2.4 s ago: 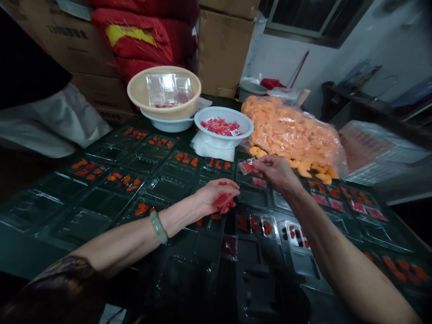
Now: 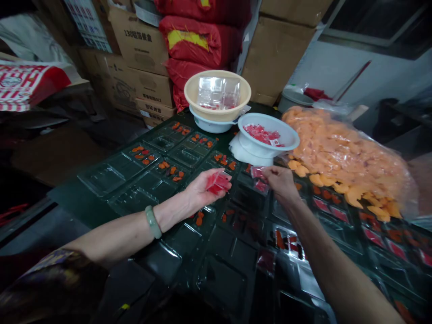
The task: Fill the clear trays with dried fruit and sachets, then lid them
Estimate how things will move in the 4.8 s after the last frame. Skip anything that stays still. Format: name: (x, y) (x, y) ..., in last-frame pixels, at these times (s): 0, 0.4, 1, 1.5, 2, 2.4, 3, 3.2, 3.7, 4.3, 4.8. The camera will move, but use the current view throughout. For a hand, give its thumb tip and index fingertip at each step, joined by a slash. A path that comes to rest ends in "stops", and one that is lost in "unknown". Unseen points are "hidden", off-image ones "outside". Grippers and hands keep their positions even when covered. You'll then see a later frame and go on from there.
bunch of red sachets: (218, 184) (214, 182) (195, 180) (197, 194) (183, 192) (174, 183) (161, 172) (155, 170) (151, 176) (150, 172) (149, 178)
red sachet: hidden hidden (229, 173) (225, 175) (221, 177) (221, 177) (221, 177) (221, 177) (221, 177) hidden hidden
red sachet: hidden hidden hidden hidden (210, 160) (207, 169) (207, 169) (207, 169) (207, 169) hidden hidden
left hand: (224, 171)/(228, 174) (219, 170)/(221, 171) (200, 170)/(197, 161) (204, 183)/(210, 174) (190, 182)/(195, 178) (178, 172)/(177, 169) (161, 163)/(159, 163) (155, 160)/(151, 160) (153, 161)/(153, 161) (149, 157)/(150, 157) (153, 159)/(154, 162)
right hand: (263, 169)/(261, 173) (236, 173)/(240, 176) (235, 169)/(234, 173) (201, 173)/(206, 176) (215, 160)/(217, 164) (203, 160)/(208, 166) (203, 150)/(205, 154) (202, 148)/(207, 148) (180, 144)/(185, 151) (161, 152)/(167, 149) (161, 150)/(167, 153)

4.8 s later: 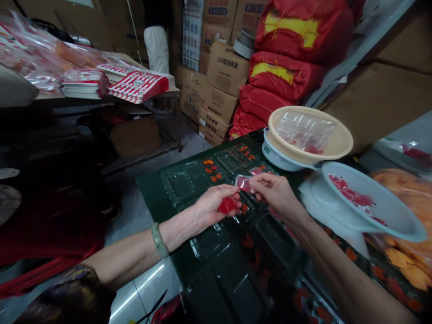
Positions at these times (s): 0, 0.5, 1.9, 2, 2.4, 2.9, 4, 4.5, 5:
bunch of red sachets: (228, 205) (218, 190) (196, 194) (196, 193) (199, 210) (171, 193) hidden hidden hidden
red sachet: (244, 184) (245, 161) hidden hidden (244, 161) stops
red sachet: hidden hidden hidden hidden hidden hidden (248, 206) (255, 214) (231, 204)
left hand: (237, 186)/(237, 190) (222, 177)/(224, 178) (201, 173)/(208, 179) (201, 172)/(210, 180) (216, 183)/(218, 201) (177, 171)/(186, 175) (213, 161)/(204, 163) (190, 165)/(193, 156) (198, 167)/(196, 168)
right hand: (250, 181)/(251, 184) (247, 159)/(252, 158) (227, 147)/(229, 147) (219, 148)/(220, 153) (207, 195)/(210, 198) (204, 176)/(202, 177) (252, 205)/(251, 211) (260, 209)/(255, 216) (233, 198)/(234, 200)

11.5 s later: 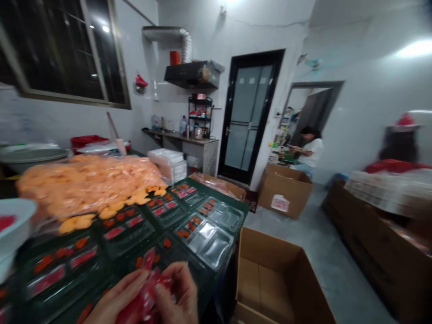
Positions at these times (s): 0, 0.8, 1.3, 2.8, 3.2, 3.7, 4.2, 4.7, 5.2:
bunch of red sachets: (143, 299) outside outside hidden (130, 291) (132, 291) (162, 266) (174, 284) (138, 280)
red sachet: hidden hidden hidden (243, 232) (248, 217) (230, 202) (228, 206) (225, 210) (225, 210)
red sachet: hidden hidden hidden hidden hidden hidden hidden (191, 252) (215, 202)
right hand: (164, 286)/(167, 283) (140, 322)/(149, 301) (151, 302)/(140, 293) (242, 232)/(242, 225) (248, 216)/(247, 215) (232, 203)/(229, 204) (218, 205)/(216, 203) (191, 252)/(192, 254) (215, 203)/(218, 205)

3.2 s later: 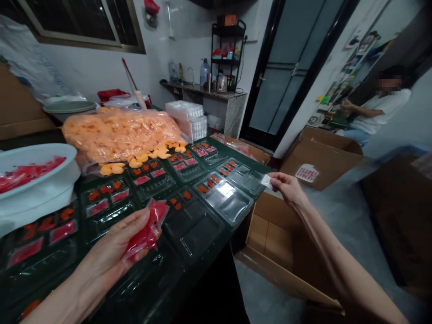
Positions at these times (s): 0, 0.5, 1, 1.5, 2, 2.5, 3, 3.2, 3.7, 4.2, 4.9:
bunch of red sachets: (146, 231) (149, 231) (175, 216) (186, 232) (153, 223) (135, 220) (121, 236) (99, 254) (92, 253) (112, 247) (176, 232)
red sachet: (269, 181) (249, 163) (246, 167) (243, 171) stops
red sachet: hidden hidden hidden (203, 207) (232, 162) (205, 156) (183, 187) (189, 186) (179, 172) (219, 185) (223, 193)
left hand: (152, 219)/(156, 212) (155, 214)/(158, 209) (177, 200)/(181, 202) (200, 208)/(200, 210) (161, 204)/(161, 196) (145, 194)/(149, 197) (130, 214)/(136, 224) (107, 225)/(117, 234) (98, 226)/(106, 232) (119, 226)/(122, 230) (179, 212)/(180, 215)
right hand: (269, 179)/(267, 178) (251, 164)/(247, 166) (235, 165)/(232, 163) (202, 208)/(204, 210) (232, 163)/(235, 165) (203, 156)/(207, 157) (178, 186)/(175, 182) (188, 191)/(182, 179) (175, 171)/(182, 171) (216, 183)/(220, 185) (219, 187)/(220, 191)

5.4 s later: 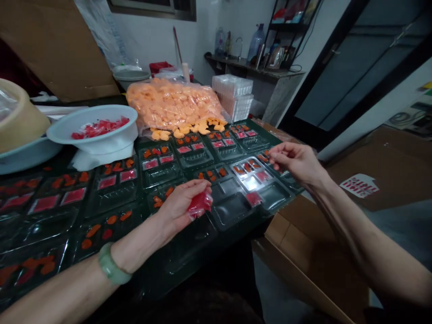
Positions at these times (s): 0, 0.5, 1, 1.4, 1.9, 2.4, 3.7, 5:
bunch of red sachets: (200, 202) (191, 205) (188, 199) (183, 202) (199, 224) (184, 209) (184, 208) (184, 191)
red sachet: (254, 199) (262, 175) (251, 179) (253, 179) stops
red sachet: hidden hidden hidden hidden (199, 197) (226, 187) hidden hidden
red sachet: hidden hidden hidden hidden hidden hidden (199, 186) (235, 187)
left hand: (208, 184)/(209, 184) (199, 187)/(200, 187) (192, 186)/(195, 182) (187, 187)/(193, 181) (208, 206)/(210, 194) (190, 193)/(193, 191) (198, 190)/(198, 186) (188, 177)/(184, 177)
right hand: (267, 156)/(270, 159) (254, 193)/(261, 186) (254, 175)/(261, 178) (233, 181)/(233, 181) (209, 194)/(213, 200) (238, 187)/(229, 188) (197, 189)/(199, 188) (189, 185)/(196, 185)

